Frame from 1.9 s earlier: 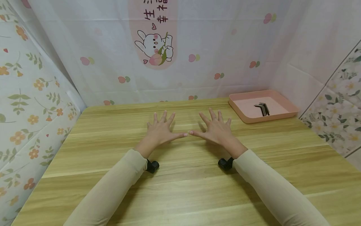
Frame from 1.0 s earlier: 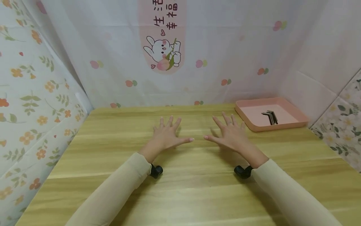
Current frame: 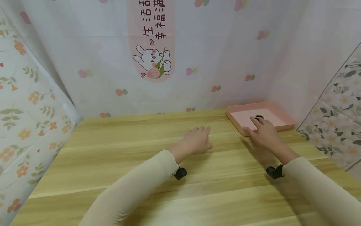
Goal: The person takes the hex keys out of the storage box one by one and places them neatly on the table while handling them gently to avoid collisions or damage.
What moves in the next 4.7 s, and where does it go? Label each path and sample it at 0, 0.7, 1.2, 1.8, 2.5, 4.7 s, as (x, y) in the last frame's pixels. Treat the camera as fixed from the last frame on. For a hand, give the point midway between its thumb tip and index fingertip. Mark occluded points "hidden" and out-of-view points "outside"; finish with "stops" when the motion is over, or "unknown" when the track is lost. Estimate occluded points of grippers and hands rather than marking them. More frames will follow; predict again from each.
pink plastic tray: (261, 117) (261, 117) (261, 117) (261, 117) (258, 119) (251, 122)
left hand: (213, 135) (235, 132) (235, 129) (235, 128) (242, 128) (225, 122)
right hand: (250, 122) (277, 122) (287, 121) (292, 121) (288, 124) (286, 126)

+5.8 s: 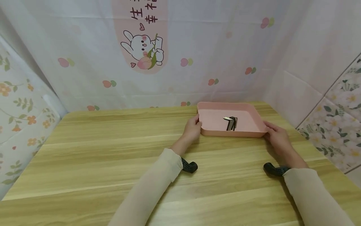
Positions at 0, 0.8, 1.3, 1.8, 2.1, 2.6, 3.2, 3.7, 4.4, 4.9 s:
pink plastic tray: (232, 119) (215, 120) (202, 121) (190, 120) (185, 120) (182, 119) (183, 119) (182, 120) (181, 121) (181, 128)
left hand: (201, 117) (185, 118) (171, 120) (159, 120) (154, 121) (151, 120) (150, 118) (151, 115) (150, 117) (148, 125)
right hand: (268, 123) (250, 124) (238, 123) (226, 122) (221, 121) (217, 120) (217, 116) (214, 114) (215, 116) (216, 124)

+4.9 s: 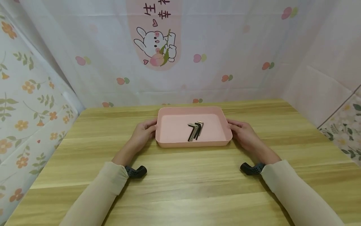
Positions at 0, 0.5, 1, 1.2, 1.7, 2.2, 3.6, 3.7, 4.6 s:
pink plastic tray: (193, 126) (191, 133) (191, 137) stops
black hex key: (192, 131) (192, 131) (192, 131) (192, 131) (192, 131) (192, 131) (192, 131) (192, 131) (190, 144)
left hand: (160, 122) (157, 128) (155, 132) (155, 133) (154, 134) (153, 126) (187, 143) (188, 143) (190, 143)
right hand: (229, 122) (229, 128) (230, 132) (230, 133) (229, 132) stops

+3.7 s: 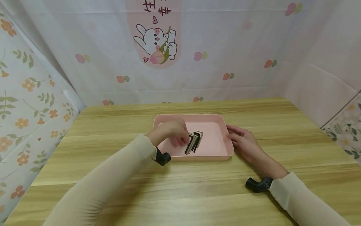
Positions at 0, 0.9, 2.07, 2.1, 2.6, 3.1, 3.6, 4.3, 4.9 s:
black hex key: (190, 142) (188, 144) (184, 144) (183, 144) (183, 141) (178, 133) (170, 129) (153, 124) (144, 130)
left hand: (188, 142) (190, 142) (187, 142) (187, 142) (187, 140) (181, 134) (175, 126) (157, 120) (147, 126)

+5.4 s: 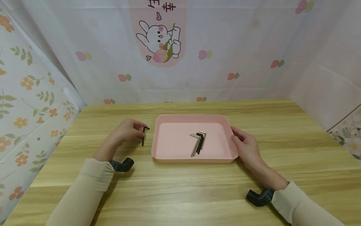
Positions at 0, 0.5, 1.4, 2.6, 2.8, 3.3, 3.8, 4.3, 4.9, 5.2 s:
left hand: (147, 130) (146, 132) (144, 132) (143, 128) (145, 124) (175, 126) (191, 137) (196, 142) stops

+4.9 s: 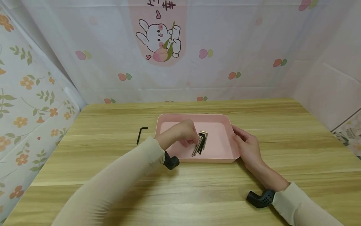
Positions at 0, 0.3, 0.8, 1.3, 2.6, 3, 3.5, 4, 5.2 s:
silver hex key: (197, 145) (196, 147) (193, 146) (193, 147) (187, 138) (185, 134) (177, 129) (166, 126) (139, 124)
left hand: (198, 143) (198, 143) (196, 141) (197, 142) (192, 135) (191, 128) (185, 126) (171, 119) (143, 119)

